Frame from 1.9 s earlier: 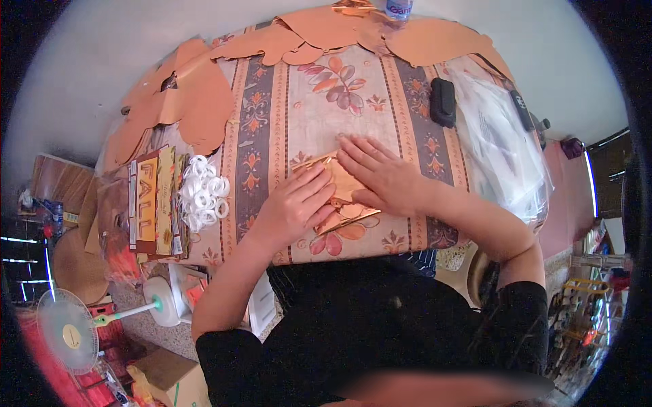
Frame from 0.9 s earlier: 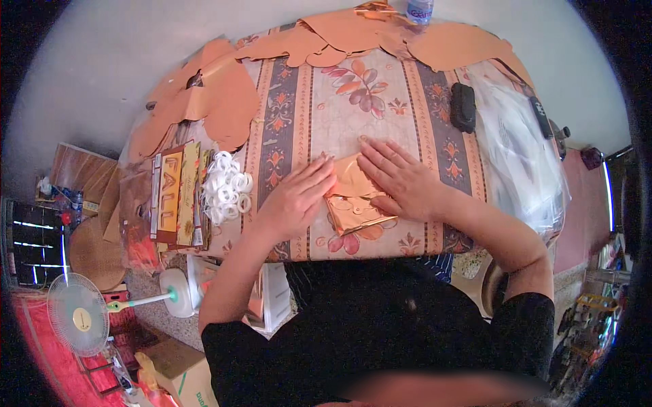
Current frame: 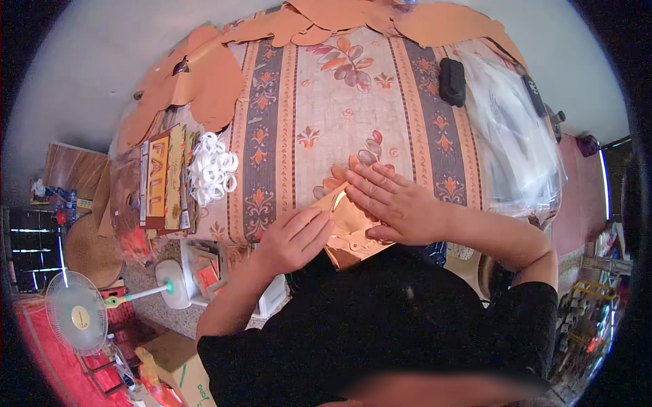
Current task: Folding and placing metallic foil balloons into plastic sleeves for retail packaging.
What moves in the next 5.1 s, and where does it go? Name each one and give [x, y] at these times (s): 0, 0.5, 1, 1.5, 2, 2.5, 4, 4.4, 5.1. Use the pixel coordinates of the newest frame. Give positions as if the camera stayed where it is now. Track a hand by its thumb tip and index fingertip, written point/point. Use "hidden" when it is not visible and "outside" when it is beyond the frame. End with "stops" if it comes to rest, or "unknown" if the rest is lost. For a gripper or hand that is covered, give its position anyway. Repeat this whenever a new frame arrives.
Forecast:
folded copper foil balloon: [351, 222] [312, 121] [326, 111] [339, 111] [345, 113] [346, 116] [341, 119] [340, 117] [370, 57]
grey-backed printed insert card: [162, 180] [162, 180] [162, 180] [162, 180] [160, 176] [151, 186] [157, 173] [149, 171] [328, 131]
left hand: [318, 239]/[328, 224] [288, 153]/[296, 148] [299, 144]/[305, 144] [300, 147]/[307, 147] [180, 173]/[172, 179] [158, 165]/[156, 170] [182, 150]/[175, 150] [157, 154]/[152, 152] [275, 124]/[273, 116]
right hand: [370, 233]/[350, 185] [372, 140]/[359, 128] [339, 130]/[330, 126] [352, 130]/[349, 137] [359, 126]/[353, 128] [360, 127]/[356, 122] [357, 134]/[353, 133] [357, 134]/[352, 129] [395, 75]/[388, 64]

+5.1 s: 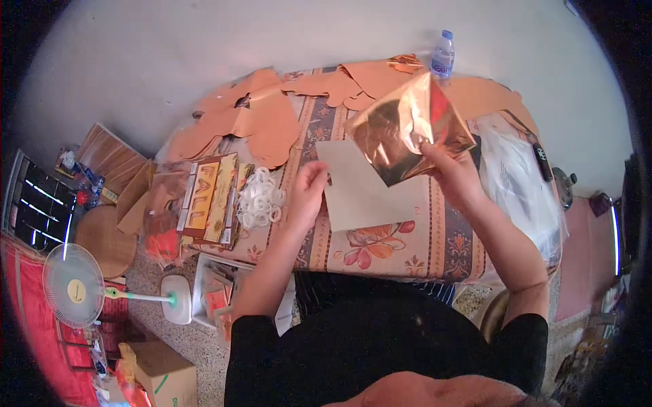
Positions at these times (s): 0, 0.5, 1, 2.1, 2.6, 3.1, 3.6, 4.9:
folded copper foil balloon: [410, 129] [394, 165] [392, 169] [423, 165] [423, 151] [421, 158] [385, 189] [387, 191]
grey-backed printed insert card: [367, 185] [375, 195] [375, 195] [384, 188] stops
small white ribbon coil: hidden hidden hidden [270, 201] [351, 191] [381, 186] hidden hidden
left hand: [324, 171]/[323, 165] [336, 186]/[333, 177] [329, 211]/[327, 204] [289, 218]/[286, 214] [343, 199]/[340, 194] [332, 208]/[332, 196] [356, 210]/[353, 189] [370, 220]/[375, 181]
right hand: [426, 146]/[422, 136] [403, 174]/[400, 165] [402, 177]/[398, 168] [434, 174]/[431, 170] [436, 162]/[434, 159] [436, 166]/[431, 151] [396, 186]/[392, 183] [409, 225]/[408, 175]

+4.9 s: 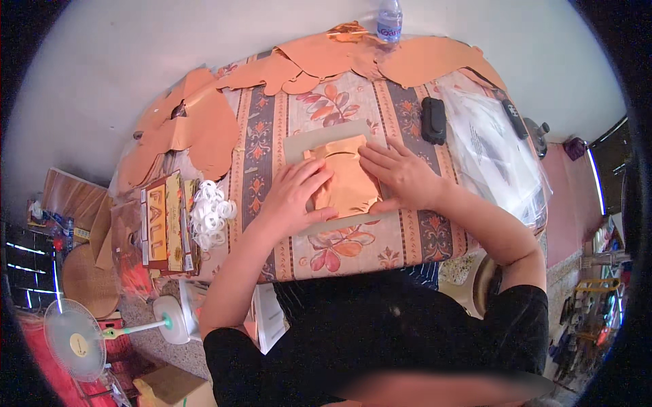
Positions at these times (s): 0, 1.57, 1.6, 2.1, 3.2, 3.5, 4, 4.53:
folded copper foil balloon: [344, 179] [340, 177] [341, 178] [340, 177] [381, 182] [383, 182] [373, 175] [373, 175]
grey-backed printed insert card: [340, 178] [340, 178] [340, 178] [340, 178] [380, 180] [380, 179] [372, 174] [372, 174]
left hand: [332, 214]/[329, 170] [330, 197]/[327, 156] [325, 206]/[322, 158] [318, 218]/[312, 156] [359, 210]/[357, 154] [340, 169]/[341, 146] [446, 182]/[447, 178] [472, 176]/[482, 169]

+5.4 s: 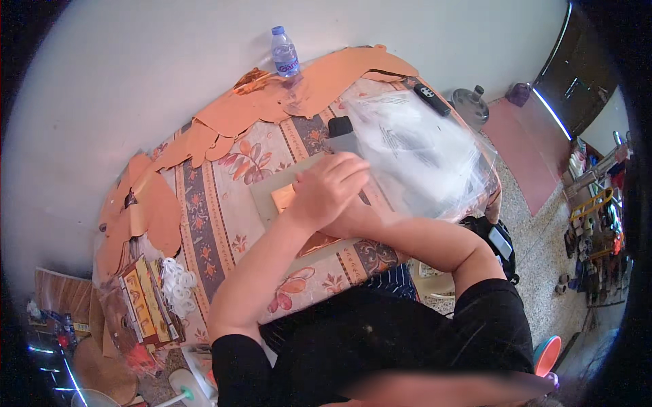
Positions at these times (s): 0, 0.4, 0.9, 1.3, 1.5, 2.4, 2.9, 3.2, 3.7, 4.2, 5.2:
folded copper foil balloon: [301, 215] [313, 213] [314, 211] [318, 208] [318, 208] [310, 210] [306, 213] stops
clear plastic sleeve with warning text: [379, 175] [261, 234] [245, 240] [248, 246] [249, 238] [250, 234] [254, 239] stops
left hand: [361, 184]/[364, 178] [237, 258]/[238, 251] [237, 263]/[234, 251] [265, 280]/[255, 261] [258, 274]/[247, 259] [266, 203]/[259, 192] [253, 232]/[245, 215] [265, 244]/[255, 226] [255, 231]/[245, 224] [251, 226]/[245, 219] [270, 249]/[266, 245]

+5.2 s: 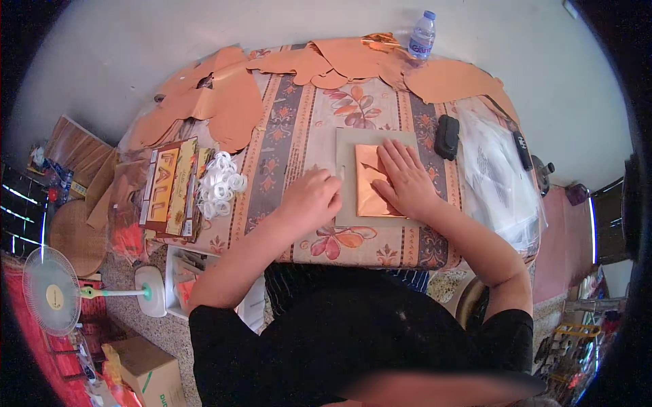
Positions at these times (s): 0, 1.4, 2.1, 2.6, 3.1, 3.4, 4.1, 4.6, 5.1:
clear plastic sleeve with warning text: [324, 181] [336, 180] [342, 180] [345, 182] [352, 180] [351, 179] stops
left hand: [335, 195]/[333, 189] [356, 182]/[357, 171] [361, 194]/[357, 169] [367, 204]/[361, 160] [366, 212]/[360, 159] unknown

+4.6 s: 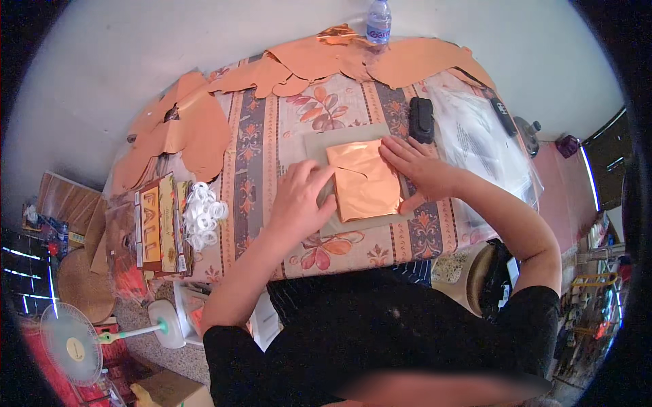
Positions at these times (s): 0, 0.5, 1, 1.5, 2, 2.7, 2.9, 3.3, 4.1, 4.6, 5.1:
folded copper foil balloon: [364, 180] [364, 180] [363, 181] [364, 180] [357, 183] [315, 188] [313, 190] [330, 182] [332, 168] [325, 166] [323, 167]
grey-backed printed insert card: [358, 178] [358, 179] [357, 178] [357, 178] [348, 181] [312, 188] [310, 190] [329, 181] [334, 167] [327, 166] [326, 165]
clear plastic sleeve with warning text: [328, 181] [329, 180] [327, 180] [328, 180] [321, 183] [310, 188] [308, 190] [328, 181] [334, 167] [327, 166] [325, 165]
left hand: [330, 197]/[331, 165] [326, 191]/[320, 175] [335, 179]/[330, 160] [342, 194]/[334, 167] unknown
right hand: [406, 217]/[383, 145] [405, 217]/[383, 146] [404, 217]/[382, 145] [404, 219]/[382, 146] [397, 221]/[376, 149] [352, 228]/[341, 154] [349, 224]/[343, 152] [370, 176]/[360, 153] [361, 200]/[364, 190] [359, 191]/[367, 186] [379, 186]/[376, 176]

